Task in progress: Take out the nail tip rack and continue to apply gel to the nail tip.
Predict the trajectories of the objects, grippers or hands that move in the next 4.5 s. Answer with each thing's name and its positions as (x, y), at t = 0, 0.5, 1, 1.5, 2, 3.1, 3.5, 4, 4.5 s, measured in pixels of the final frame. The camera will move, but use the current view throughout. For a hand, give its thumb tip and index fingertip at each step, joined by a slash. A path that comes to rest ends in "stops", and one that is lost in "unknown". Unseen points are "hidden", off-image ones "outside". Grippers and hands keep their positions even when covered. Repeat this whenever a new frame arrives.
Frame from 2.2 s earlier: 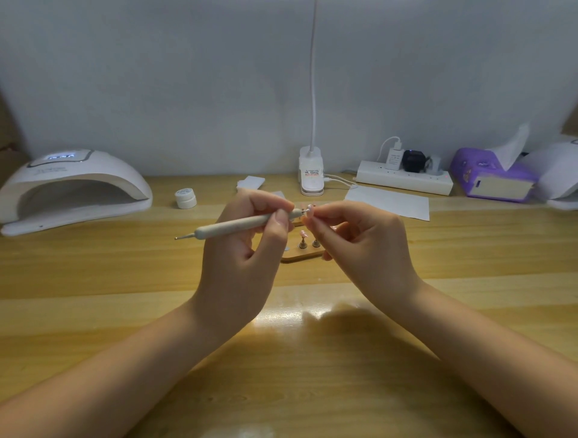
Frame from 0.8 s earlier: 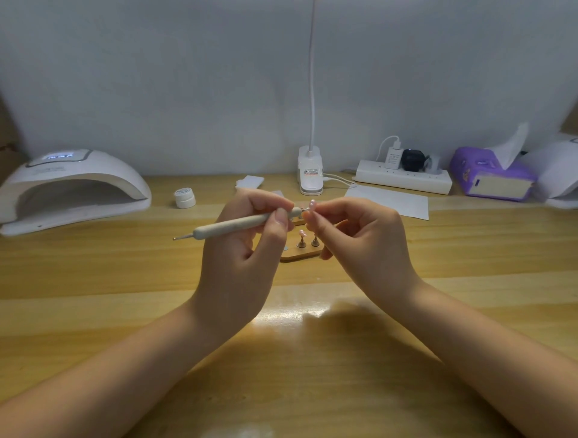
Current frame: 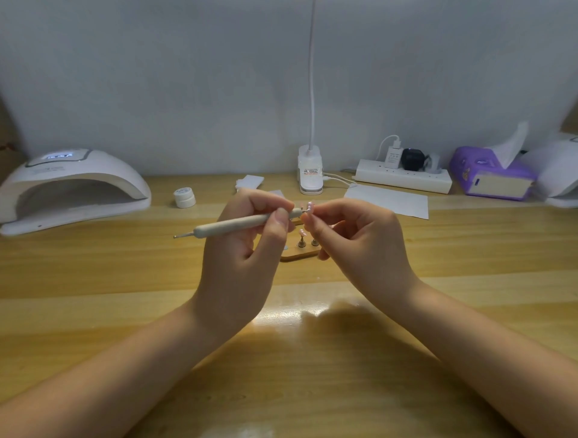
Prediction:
white dotting tool: (241, 223) (239, 224) (231, 207) (234, 207) (221, 202) (252, 236) (253, 234) (252, 234) (261, 241)
rounded wooden nail tip rack: (303, 251) (303, 251) (303, 251) (303, 251) (303, 251) (303, 251) (296, 265) (311, 256) (319, 258)
decorated nail tip on metal stand: (309, 208) (308, 207) (308, 208) (307, 208) (309, 207) (305, 236) (299, 252) (296, 258) (296, 258)
left hand: (282, 208)/(293, 205) (283, 207)/(290, 203) (272, 193)/(282, 199) (273, 194)/(282, 201) (262, 186)/(272, 189) (271, 226)/(281, 208) (271, 227)/(283, 212) (271, 228)/(282, 216) (281, 232)/(292, 218)
right hand: (304, 221)/(303, 208) (304, 220)/(304, 207) (303, 221)/(303, 207) (303, 222)/(301, 208) (305, 220)/(304, 209) (301, 243)/(301, 238) (296, 252)/(296, 254) (301, 266)/(302, 264) (348, 233)/(354, 239)

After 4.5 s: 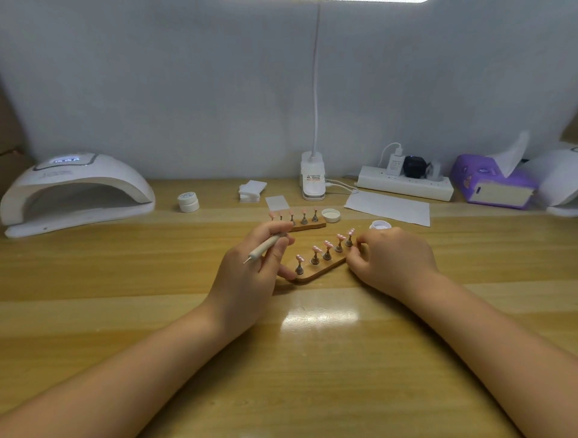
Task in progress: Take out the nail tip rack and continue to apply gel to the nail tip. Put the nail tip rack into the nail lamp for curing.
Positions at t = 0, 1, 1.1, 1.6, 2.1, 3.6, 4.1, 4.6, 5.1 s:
white dotting tool: (265, 247) (251, 242) (240, 238) (229, 234) (262, 209) (429, 230) (425, 228) (418, 226) (466, 217)
rounded wooden nail tip rack: (322, 265) (315, 271) (315, 271) (317, 267) (363, 198) outside outside outside outside
decorated nail tip on metal stand: (299, 264) (285, 268) (284, 270) (281, 254) (328, 181) hidden hidden hidden hidden
left hand: (285, 238)/(296, 224) (267, 229)/(280, 223) (255, 226)/(269, 219) (244, 222)/(257, 217) (285, 203)/(303, 197) (445, 222)/(460, 221) (443, 222)/(458, 220) (435, 214)/(450, 212) (482, 212)/(494, 215)
right hand: (350, 239)/(356, 246) (345, 250)/(350, 246) (342, 261)/(346, 247) (349, 274)/(354, 257) (392, 208)/(403, 208) outside outside outside outside

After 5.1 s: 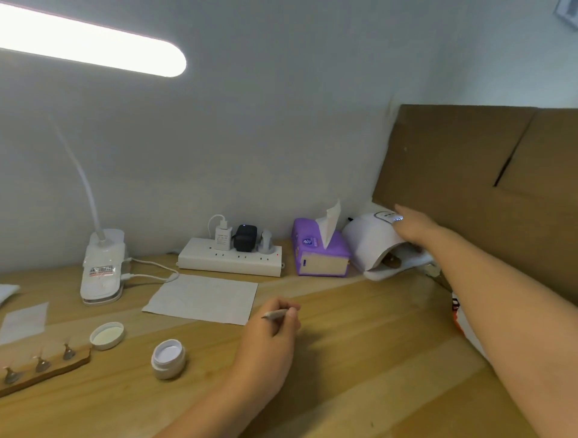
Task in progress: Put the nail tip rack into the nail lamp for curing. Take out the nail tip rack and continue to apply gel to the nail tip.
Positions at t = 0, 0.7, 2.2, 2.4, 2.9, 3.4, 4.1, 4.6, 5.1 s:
white dotting tool: (277, 313) (286, 289) outside outside outside outside outside outside outside
rectangular wooden nail tip rack: (32, 374) (32, 374) (32, 374) (32, 374) outside outside outside stops
open white gel jar: (169, 359) (169, 359) (169, 359) (169, 359) (169, 359) (169, 359) (169, 359) (166, 355) (55, 382)
left hand: (293, 305)/(303, 309) (300, 285)/(310, 288) outside outside outside outside outside outside outside
right hand: (394, 221)/(397, 206) (388, 221)/(389, 218) (59, 397)/(89, 353) (55, 404)/(86, 351) (57, 391)/(75, 358) (57, 397)/(69, 376) (151, 364)/(191, 280) (154, 361)/(203, 287) (51, 392)/(109, 289)

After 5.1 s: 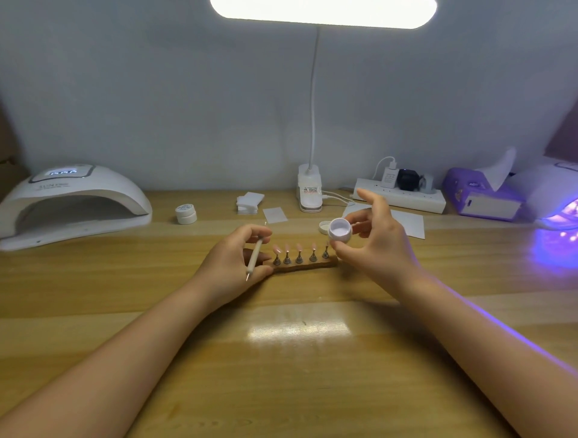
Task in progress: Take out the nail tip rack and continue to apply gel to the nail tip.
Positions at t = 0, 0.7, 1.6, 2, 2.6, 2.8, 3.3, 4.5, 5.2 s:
white dotting tool: (256, 253) (211, 186) (253, 197) (254, 200) (219, 185) (216, 184) (243, 202) (229, 190) (220, 202)
open white gel jar: (340, 230) (304, 230) (292, 237) (292, 237) (292, 233) (294, 231) (293, 231) (290, 233) (352, 218)
left hand: (271, 269)/(273, 234) (228, 167)/(248, 189) (278, 186)/(270, 211) (276, 188)/(272, 211) (230, 173)/(238, 182) (229, 181)/(242, 177) (266, 196)/(271, 208) (230, 174)/(242, 184) (227, 193)/(246, 193)
right hand: (328, 240)/(356, 186) (294, 246)/(331, 178) (282, 257)/(309, 182) (282, 257)/(308, 183) (278, 251)/(313, 181) (279, 249)/(316, 179) (281, 251)/(315, 177) (277, 251)/(316, 178) (344, 221)/(377, 187)

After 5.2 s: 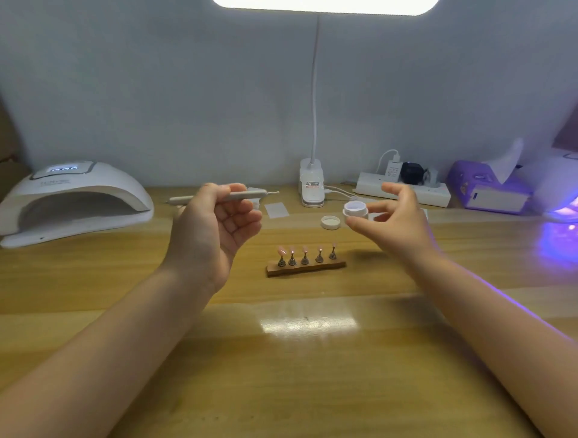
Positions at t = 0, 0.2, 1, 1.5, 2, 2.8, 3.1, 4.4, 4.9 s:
white dotting tool: (219, 197) (225, 217) (234, 236) (239, 243) (248, 243) (240, 244) (241, 236) (258, 256) (257, 256)
rectangular wooden nail tip rack: (305, 266) (305, 266) (305, 266) (289, 269) stops
open white gel jar: (355, 212) (367, 229) (368, 237) stops
pink nail tip on metal stand: (282, 257) (282, 257) (282, 257) (292, 258) (299, 256) (295, 263) (304, 250) (300, 248) (300, 249)
left hand: (227, 187)/(246, 187) (233, 210)/(250, 208) (244, 229)/(256, 228) (246, 235)/(261, 233) (254, 236)/(269, 233) (245, 234)/(261, 237) (244, 220)/(270, 228) (282, 246)/(285, 237) (281, 246)/(287, 244)
right hand: (347, 216)/(380, 180) (359, 232)/(385, 201) (294, 250)/(305, 272) (290, 263)/(290, 264) (295, 259)/(293, 256) (294, 259)/(299, 264) (300, 252)/(302, 252) (298, 250)/(298, 248) (300, 251)/(298, 247)

